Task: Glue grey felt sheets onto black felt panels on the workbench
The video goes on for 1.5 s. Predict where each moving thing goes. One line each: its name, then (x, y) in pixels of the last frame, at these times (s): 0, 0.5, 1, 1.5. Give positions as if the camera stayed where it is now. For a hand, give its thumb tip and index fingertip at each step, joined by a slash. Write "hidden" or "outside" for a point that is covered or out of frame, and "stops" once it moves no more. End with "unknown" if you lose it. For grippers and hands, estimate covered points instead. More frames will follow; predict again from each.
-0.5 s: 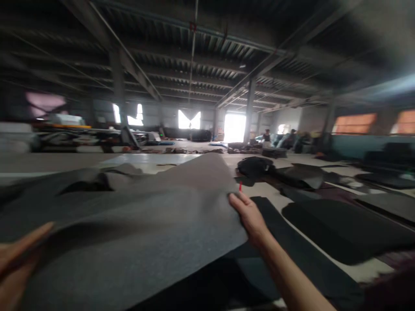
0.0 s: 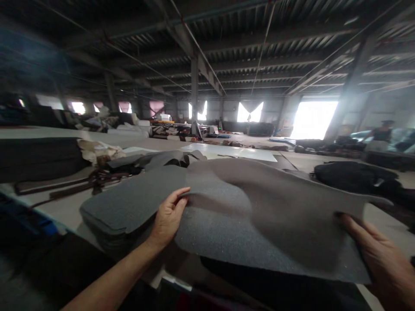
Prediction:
grey felt sheet: (266, 220) (271, 223) (266, 244) (263, 250)
left hand: (187, 197)/(189, 189) (209, 198)/(204, 184) (218, 214)/(215, 203) (221, 219)/(217, 207)
right hand: (339, 214)/(336, 215) (351, 238)/(352, 242) (355, 274)/(362, 289) (358, 283)/(364, 300)

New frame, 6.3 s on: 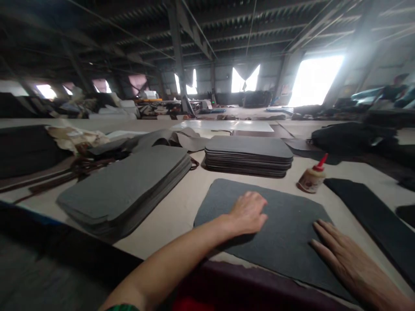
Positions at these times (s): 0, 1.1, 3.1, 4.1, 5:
grey felt sheet: (272, 229) (272, 229) (272, 229) (272, 229) (269, 237)
left hand: (266, 214)/(266, 206) (235, 213)/(218, 193) unknown
right hand: (322, 254)/(307, 237) (322, 254)/(310, 236) (259, 245)/(269, 217) (329, 296)/(338, 262) (367, 310)/(330, 282)

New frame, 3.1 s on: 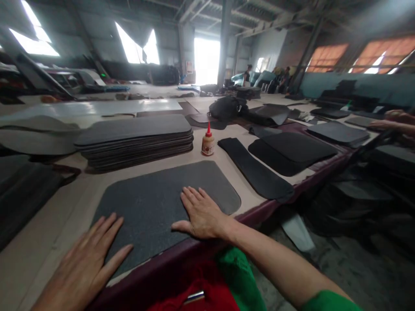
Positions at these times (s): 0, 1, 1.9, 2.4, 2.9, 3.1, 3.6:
grey felt sheet: (165, 206) (165, 206) (166, 219) (159, 187) (147, 148) (144, 140) (139, 126)
black felt panel: hidden hidden hidden (209, 198) (134, 137) (103, 59) hidden
right hand: (169, 228)/(180, 195) (223, 224)/(227, 198) (238, 217)/(223, 215) (231, 168)/(219, 164) (181, 100)/(182, 102) (171, 50)/(172, 51) (184, 128)/(175, 128)

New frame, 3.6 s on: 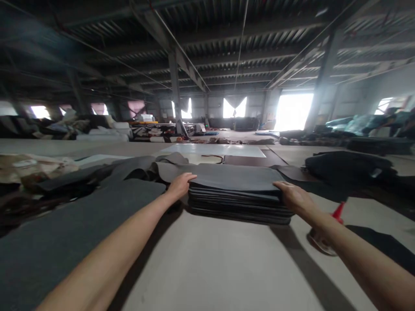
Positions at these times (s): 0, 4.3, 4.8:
grey felt sheet: (237, 177) (239, 187) (239, 187)
left hand: (189, 183)/(196, 177) outside/(221, 290) (183, 304)/(180, 269)
right hand: (285, 191)/(270, 185) outside outside

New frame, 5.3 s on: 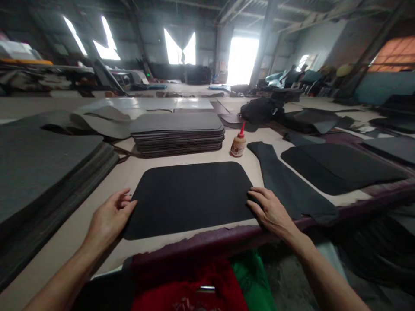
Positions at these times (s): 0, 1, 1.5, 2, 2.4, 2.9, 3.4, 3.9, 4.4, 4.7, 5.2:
glue bottle with red nozzle: (238, 144) (238, 144) (222, 155) (196, 173) (160, 199) (128, 216) (122, 217) (122, 197) (114, 212) (125, 189) (143, 162)
left hand: (136, 200)/(131, 190) (190, 231)/(196, 218) (198, 230)/(197, 219) (196, 233)/(197, 222) (200, 240)/(198, 226) stops
right hand: (250, 201)/(247, 194) (242, 153)/(246, 148) unknown

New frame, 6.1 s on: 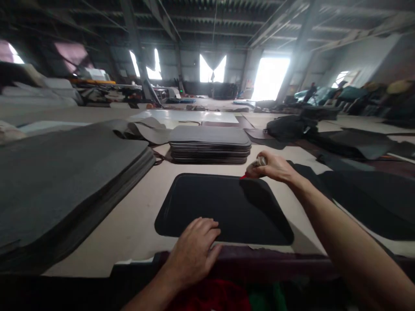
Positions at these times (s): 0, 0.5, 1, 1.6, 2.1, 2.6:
glue bottle with red nozzle: (256, 166) (287, 173) (305, 195) (343, 240) (293, 228) (219, 212)
left hand: (218, 246)/(222, 235) (218, 243)/(222, 233) (219, 242)/(221, 233) (221, 242)/(221, 232) (197, 223)/(203, 214) (152, 216)/(160, 209)
right hand: (250, 170)/(254, 162) (284, 176)/(288, 168) unknown

